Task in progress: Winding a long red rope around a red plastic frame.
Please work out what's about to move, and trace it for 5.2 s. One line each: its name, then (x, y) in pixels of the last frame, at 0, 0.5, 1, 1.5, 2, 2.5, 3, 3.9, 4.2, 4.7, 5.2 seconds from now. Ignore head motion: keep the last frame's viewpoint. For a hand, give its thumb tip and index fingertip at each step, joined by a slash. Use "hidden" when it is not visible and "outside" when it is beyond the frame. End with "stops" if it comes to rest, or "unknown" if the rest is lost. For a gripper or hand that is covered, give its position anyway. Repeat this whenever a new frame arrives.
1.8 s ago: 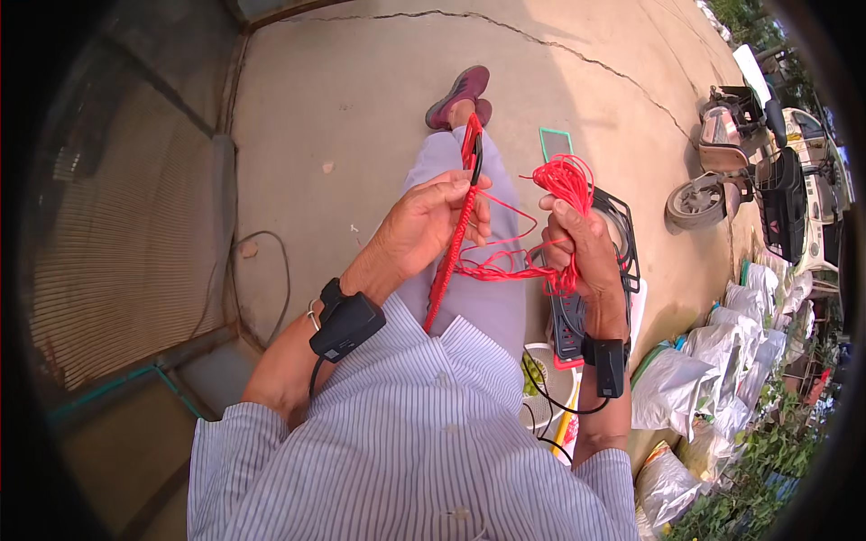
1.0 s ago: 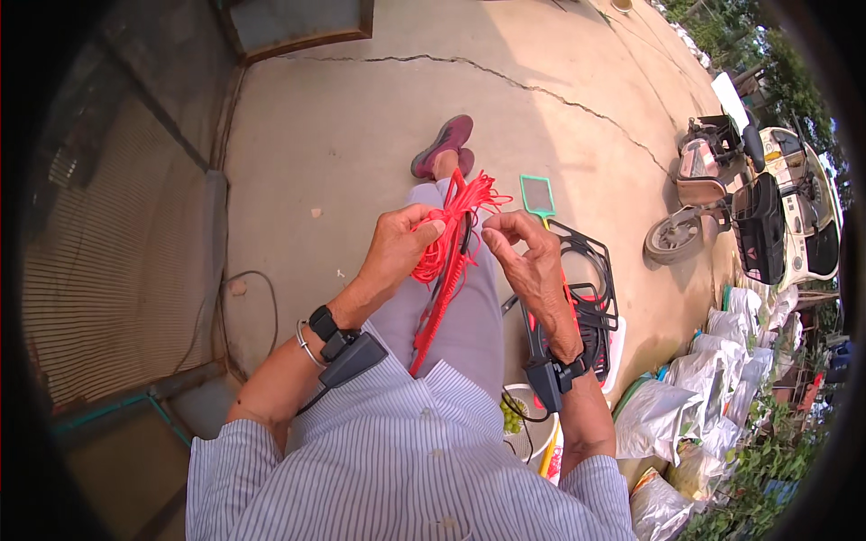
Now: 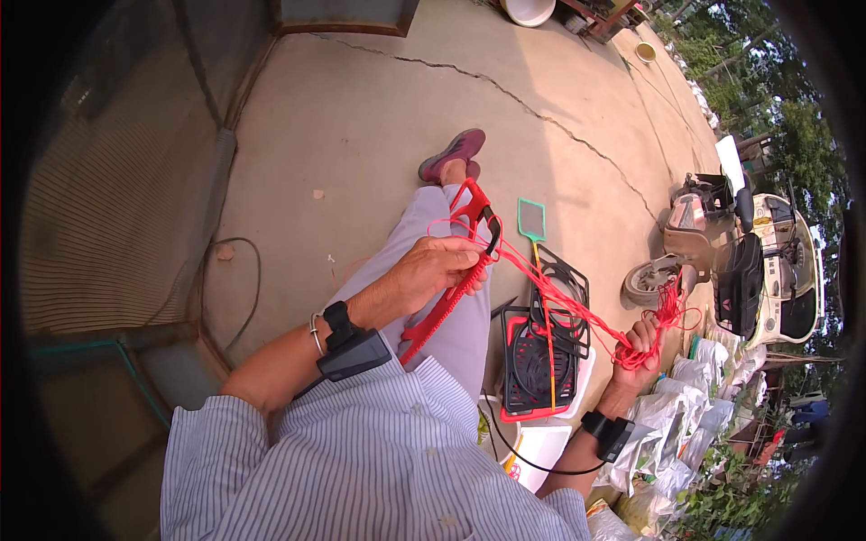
red rope bundle: (655, 325) (547, 281) (500, 277) (507, 282) (551, 287) (547, 295) (556, 305) (613, 254) (570, 246) (472, 293) (466, 247)
left hand: (471, 251)/(484, 258) (472, 261)/(482, 264) (454, 294)/(466, 281) (457, 293)/(468, 287) (477, 237)/(490, 251) (484, 235)/(500, 248) (486, 246)/(496, 254) (497, 264)/(502, 246) (487, 220)/(480, 229) (467, 201)/(469, 208) (456, 228)/(449, 232)
right hand: (667, 327)/(662, 328) (549, 285)/(535, 276) (494, 286)/(486, 296) (502, 293)/(495, 305) (535, 295)/(528, 312) (508, 351)/(510, 345) (529, 358)/(528, 337) (603, 264)/(599, 274) (568, 244)/(568, 244) (478, 297)/(483, 289) (464, 257)/(469, 242)

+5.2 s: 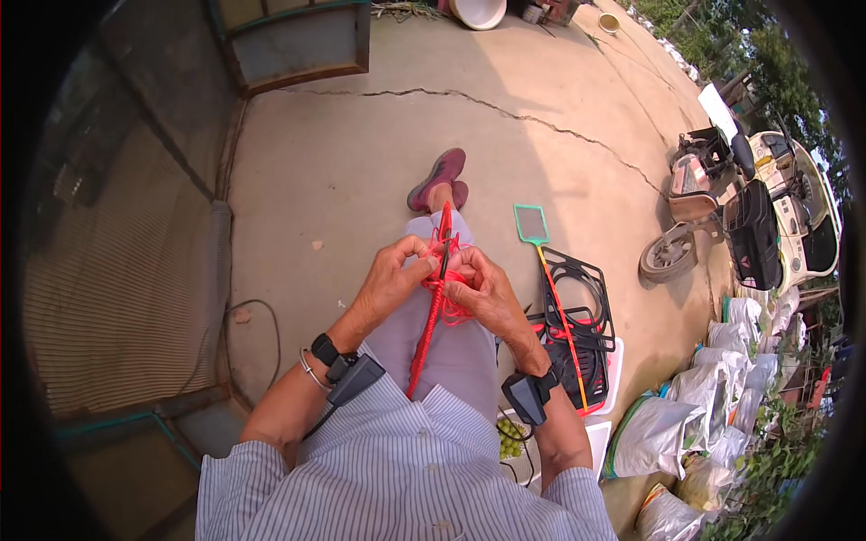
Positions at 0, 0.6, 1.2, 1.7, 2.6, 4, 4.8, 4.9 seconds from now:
red rope bundle: (448, 277) (426, 269) (419, 245) (437, 241) (665, 282) (561, 345) (518, 301) (519, 301)
red and black plastic frame: (436, 298) (428, 298) (426, 304) (426, 304) (450, 303) (443, 298) (453, 303) (453, 303)
left hand: (434, 261)/(429, 266) (410, 249)/(411, 251) (402, 242)/(401, 243) (401, 243)/(404, 244) (458, 269)/(465, 280) (448, 267)/(461, 268) (460, 270)/(478, 280) (463, 272)/(480, 282)
right hand: (447, 287)/(450, 271) (444, 281)/(444, 271) (431, 272)/(445, 242) (458, 243)/(457, 236) (679, 283)/(668, 276) (559, 354)/(557, 345) (503, 313)/(504, 306) (507, 314)/(509, 306)

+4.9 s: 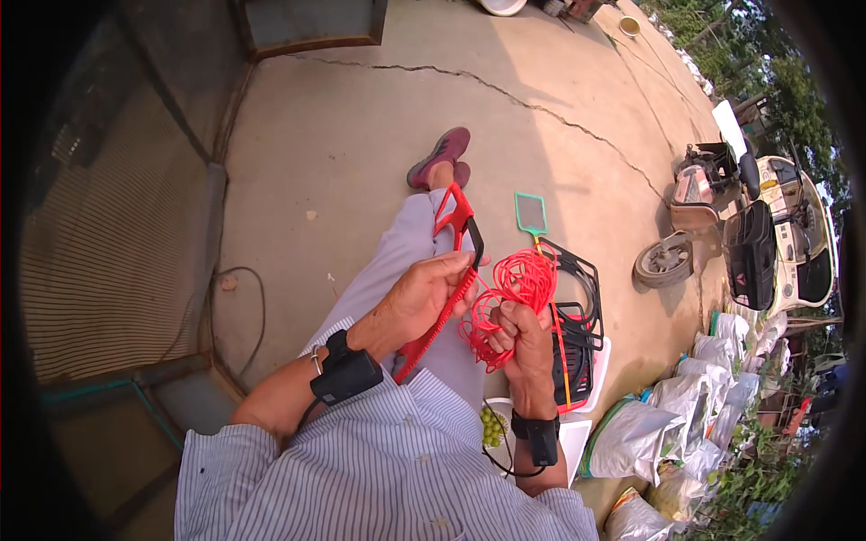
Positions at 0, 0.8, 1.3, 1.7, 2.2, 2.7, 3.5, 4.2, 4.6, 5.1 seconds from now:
red rope bundle: (518, 291) (452, 178) (418, 209) (410, 239) (529, 257) (645, 323) (581, 348) (565, 360) (608, 356) (625, 384)
red and black plastic frame: (449, 287) (436, 284) (427, 281) (430, 278) (438, 285) stops
left hand: (463, 255)/(480, 267) (432, 214)/(432, 197) (407, 212)/(413, 210) (417, 251)/(420, 248) (441, 269)/(450, 258) (459, 271)/(470, 267) (465, 269)/(481, 263) (454, 250)/(470, 267) (458, 253)/(477, 266) (459, 257)/(475, 268)
right hand: (505, 303)/(507, 295) (479, 202)/(485, 159) (488, 228)/(496, 205) (444, 260)/(441, 237) (543, 278)/(551, 255) (643, 336)/(626, 313) (577, 369)/(578, 348) (532, 397)/(548, 361) (612, 372)/(607, 371) (617, 389)/(610, 392)

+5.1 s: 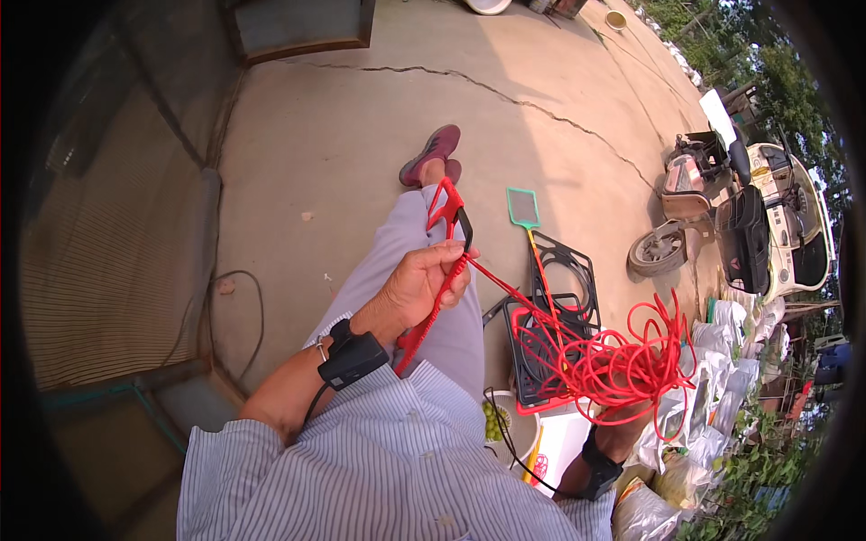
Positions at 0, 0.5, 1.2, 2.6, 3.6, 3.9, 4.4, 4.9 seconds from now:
red rope bundle: (625, 365) (703, 395) (697, 336) (654, 239) (459, 313) (436, 293) (422, 243) (385, 227)
red and black plastic frame: (442, 275) (430, 272) (436, 274) (432, 275) (420, 268) (420, 268) (420, 268) (432, 261)
left hand: (456, 246)/(472, 257) (439, 234)/(457, 244) (446, 236)/(457, 251) (428, 197)/(422, 225) (403, 245)/(414, 231) (420, 203)/(414, 214) (403, 231)/(400, 243) (374, 212)/(365, 218)
right hand: (618, 371)/(611, 375) (708, 387)/(690, 402) (707, 341)/(692, 337) (675, 213)/(665, 208) (494, 329)/(471, 314) (457, 304)/(446, 296) (423, 261)/(421, 249) (447, 241)/(456, 221)

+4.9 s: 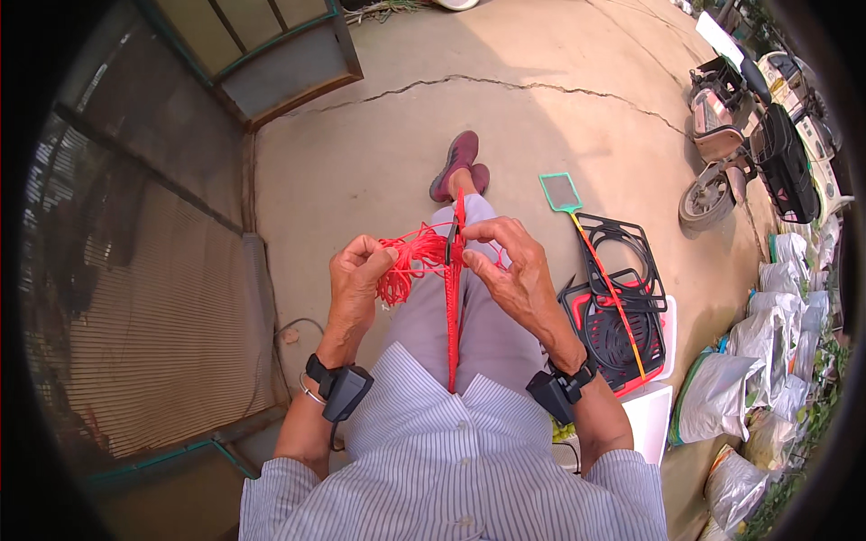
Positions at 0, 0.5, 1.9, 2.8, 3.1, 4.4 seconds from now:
red rope bundle: (406, 260) (496, 210) (607, 287) (592, 246) (556, 254) (568, 271)
red and black plastic frame: (455, 284) (450, 295) (495, 283) (513, 280) (514, 278) (520, 295)
left hand: (391, 248)/(384, 257) (406, 223)/(414, 232) (508, 275)/(528, 272) (533, 278)/(549, 284) (538, 276)/(550, 292) (519, 300)/(522, 329)
right hand: (465, 260)/(469, 238) (518, 214)/(511, 192) (600, 297)/(594, 316) (581, 256)/(572, 262) (554, 254)/(552, 262) (558, 275)/(560, 279)

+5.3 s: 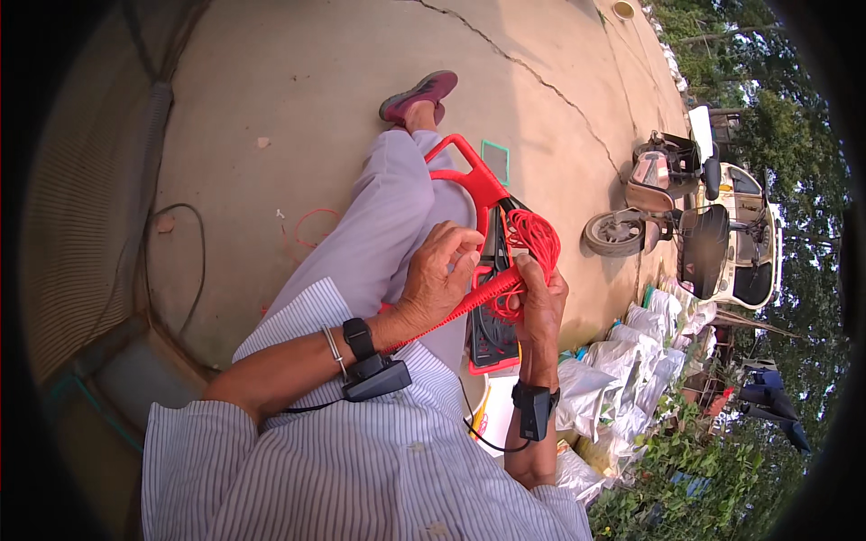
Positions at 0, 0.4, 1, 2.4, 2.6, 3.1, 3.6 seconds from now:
red rope bundle: (529, 250) (534, 254) (542, 266) (547, 275) (542, 277) (539, 275) (535, 267)
left hand: (476, 248)/(477, 243) (508, 256)/(513, 255) (509, 271)/(517, 276) (509, 243)/(516, 265) (505, 240)/(509, 263) (510, 257)/(502, 259) (496, 237)/(499, 249)
right hand: (524, 255)/(521, 256) (536, 261)/(523, 259) (547, 263)/(530, 261) (549, 283)/(548, 311) (543, 286)/(543, 313) (542, 286)/(541, 310) (531, 278)/(533, 301)

